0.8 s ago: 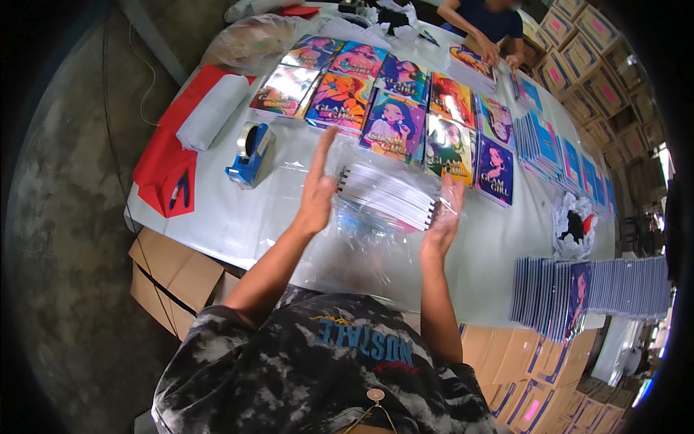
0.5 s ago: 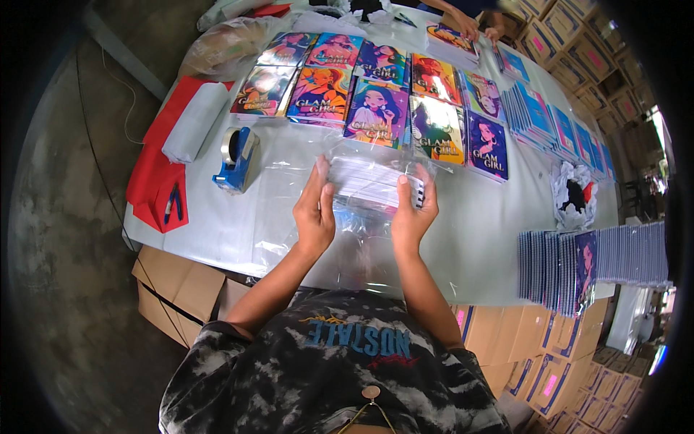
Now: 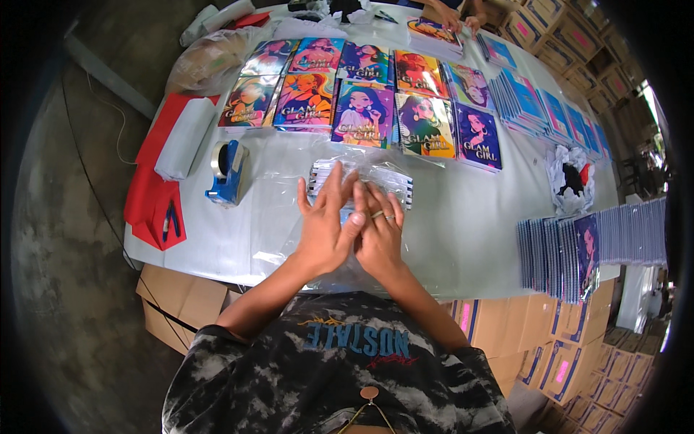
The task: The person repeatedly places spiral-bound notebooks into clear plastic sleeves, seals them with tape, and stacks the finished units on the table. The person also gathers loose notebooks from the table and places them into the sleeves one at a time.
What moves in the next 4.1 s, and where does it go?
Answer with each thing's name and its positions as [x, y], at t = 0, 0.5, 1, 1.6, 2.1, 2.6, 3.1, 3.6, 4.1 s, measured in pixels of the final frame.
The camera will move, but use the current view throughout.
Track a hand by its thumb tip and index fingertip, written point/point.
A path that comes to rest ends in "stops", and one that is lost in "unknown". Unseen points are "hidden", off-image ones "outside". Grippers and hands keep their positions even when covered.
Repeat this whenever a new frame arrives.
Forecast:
plastic-wrapped stack of spiral notebooks: [361, 189] [359, 191] [359, 187] [359, 191] [361, 190] [330, 183] [348, 190] [343, 189] [344, 184]
left hand: [360, 210]/[350, 168] [347, 92]/[340, 58] [315, 217]/[322, 213] [209, 203]/[216, 207] [351, 202]/[346, 226] [382, 253]/[388, 254] [330, 168]/[312, 155] [301, 194]/[290, 164] [354, 201]/[355, 174]
right hand: [358, 214]/[359, 185] [361, 212]/[348, 192] [364, 208]/[362, 206] [375, 204]/[369, 208] [370, 208]/[367, 202] [337, 191]/[354, 136] [373, 158]/[373, 158] [327, 220]/[332, 183] [372, 199]/[380, 173]

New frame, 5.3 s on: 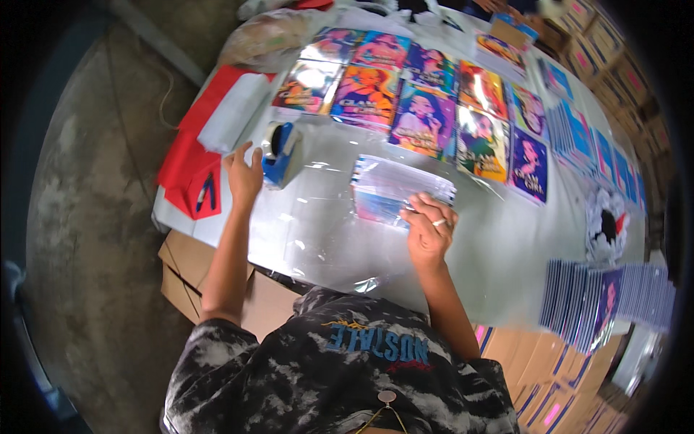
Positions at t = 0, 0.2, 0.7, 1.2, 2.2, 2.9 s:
plastic-wrapped stack of spiral notebooks: [401, 193] [400, 193] [403, 194] [397, 192] [617, 321] [614, 315]
clear plastic sleeve: [342, 233] [342, 233] [342, 233] [342, 233] [626, 245] [617, 218]
left hand: [257, 156]/[254, 155] [267, 159]/[270, 169] [244, 168]/[251, 174] [381, 214]/[367, 229] [603, 293]/[625, 299] [604, 221]/[603, 223]
right hand: [406, 213]/[401, 215] [411, 212]/[408, 218] [415, 210]/[409, 220] [398, 221]/[406, 174] [591, 370]/[613, 359] [597, 315]/[610, 319]

